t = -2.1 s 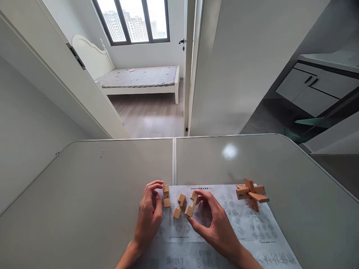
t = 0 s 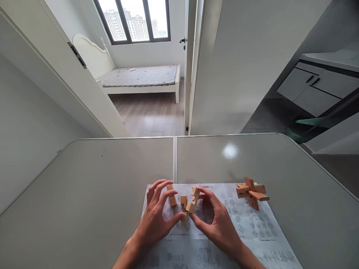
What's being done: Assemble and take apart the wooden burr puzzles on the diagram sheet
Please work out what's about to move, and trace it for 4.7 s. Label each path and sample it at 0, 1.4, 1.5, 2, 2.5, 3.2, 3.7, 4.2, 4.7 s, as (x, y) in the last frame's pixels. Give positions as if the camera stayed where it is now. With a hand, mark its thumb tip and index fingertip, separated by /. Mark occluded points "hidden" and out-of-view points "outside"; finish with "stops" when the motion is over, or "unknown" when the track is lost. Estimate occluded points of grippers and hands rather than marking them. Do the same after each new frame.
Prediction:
light notched wooden puzzle piece marked 3: (193, 200) (193, 204) (192, 206) (186, 213) (184, 213) stops
light notched wooden puzzle piece marked 1: (184, 207) (179, 211) (180, 211) (183, 215) (184, 215) (184, 218) stops
left hand: (181, 210)/(178, 195) (185, 220)/(179, 199) (186, 221)/(181, 199) (189, 223)/(185, 201) (190, 226)/(185, 201) (191, 232)/(186, 203) (192, 235)/(188, 205) stops
right hand: (194, 213)/(195, 190) (192, 217)/(195, 193) (192, 219)/(194, 194) (190, 216)/(187, 213) (193, 214)/(186, 206) (191, 215)/(189, 210) (192, 214)/(190, 210) (192, 215)/(190, 211) (191, 216)/(189, 213)

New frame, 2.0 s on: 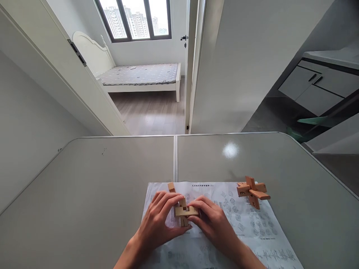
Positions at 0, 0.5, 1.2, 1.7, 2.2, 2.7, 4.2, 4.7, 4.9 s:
light notched wooden puzzle piece marked 3: (186, 211) (184, 211) (185, 211) (184, 211) (184, 211) (183, 210) (171, 196) (174, 199) (169, 191)
light notched wooden puzzle piece marked 1: (183, 214) (184, 213) (185, 217) (184, 218) (185, 219) (183, 218) (172, 203) (172, 208) (168, 198)
left hand: (189, 222)/(186, 199) (190, 224)/(186, 199) (191, 230)/(187, 202) (192, 233)/(188, 203) (194, 236)/(187, 204) (193, 234)/(185, 203) (177, 208)/(172, 190) (174, 216)/(174, 192) (171, 203)/(169, 184)
right hand: (190, 215)/(188, 211) (193, 212)/(186, 205) (192, 214)/(189, 209) (193, 213)/(190, 209) (192, 214)/(190, 210) (191, 214)/(189, 211) (193, 212)/(189, 210) (189, 223)/(184, 207) (187, 228)/(179, 203)

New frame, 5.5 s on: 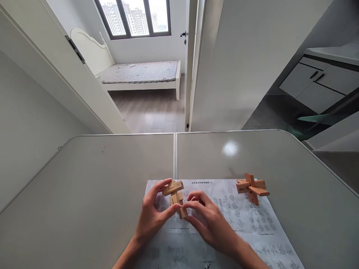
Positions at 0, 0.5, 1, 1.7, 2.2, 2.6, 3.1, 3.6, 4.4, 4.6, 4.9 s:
light notched wooden puzzle piece marked 3: (173, 188) (173, 188) (173, 188) (181, 196) (184, 198) (186, 200) (190, 203) (192, 205) (192, 206) (190, 206) (189, 205)
light notched wooden puzzle piece marked 1: (174, 197) (174, 195) (175, 195) (182, 206) (185, 209) (186, 210) (188, 214) (190, 217) stops
light notched wooden puzzle piece marked 2: (182, 208) (195, 188) (195, 192) (189, 207) (193, 209) (195, 210) (196, 212) (195, 214) (192, 214) (191, 213) (188, 210)
left hand: (178, 202)/(171, 182) (179, 202)/(171, 181) (180, 202)/(172, 182) (188, 217)/(181, 189) (191, 217)/(185, 191) (189, 216)/(188, 194) (191, 222)/(191, 197) (194, 223)/(193, 199) (195, 220)/(193, 200) (196, 222)/(193, 199) (196, 228)/(190, 198)
right hand: (189, 216)/(183, 210) (202, 195)/(197, 191) (199, 200)/(196, 196) (197, 207)/(186, 198) (193, 219)/(185, 195) (195, 219)/(190, 196) (197, 221)/(191, 199) (194, 224)/(191, 202) (193, 221)/(189, 204) (194, 217)/(188, 204) (195, 208)/(192, 212)

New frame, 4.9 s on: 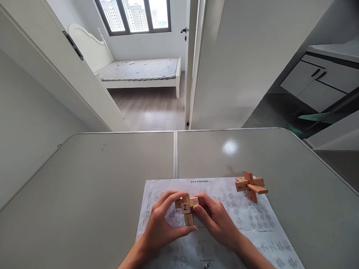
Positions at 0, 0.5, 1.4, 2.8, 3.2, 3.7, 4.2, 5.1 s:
light notched wooden puzzle piece marked 3: (187, 203) (190, 209) (190, 208) (225, 176) stops
light notched wooden puzzle piece marked 1: (188, 215) (190, 218) (190, 214) (225, 175) stops
light notched wooden puzzle piece marked 2: (186, 208) (188, 212) (188, 214) (223, 178) stops
left hand: (195, 225)/(189, 195) (197, 231)/(192, 199) (192, 216)/(191, 197) (181, 199)/(184, 192) stops
right hand: (194, 206)/(191, 209) (194, 208)/(204, 221) (193, 207)/(202, 221) (222, 178)/(215, 179) (223, 179)/(216, 179) (224, 177)/(217, 179) (222, 177)/(216, 179) (212, 182)/(207, 185)

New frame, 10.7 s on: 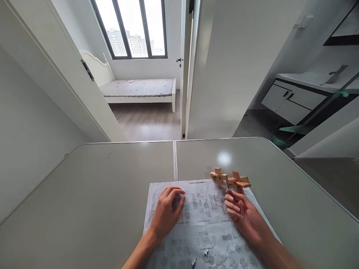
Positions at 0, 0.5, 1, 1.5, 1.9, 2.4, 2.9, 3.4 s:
reddish flat-slat wooden burr puzzle: (238, 182) (238, 182) (240, 183) (193, 198) (182, 196) (179, 191) (184, 194) (185, 197)
left hand: (183, 197)/(186, 196) (182, 198)/(185, 198) (182, 201)/(186, 200) (190, 214)/(181, 183) (187, 214)/(179, 182) (183, 208)/(174, 181) (191, 214)/(179, 182) (192, 212)/(181, 182)
right hand: (231, 192)/(231, 191) (232, 186)/(232, 186) (233, 191)/(230, 196) (196, 204)/(195, 209) (186, 201)/(186, 208) (188, 192)/(187, 200) (193, 188)/(197, 205) (192, 190)/(191, 201)

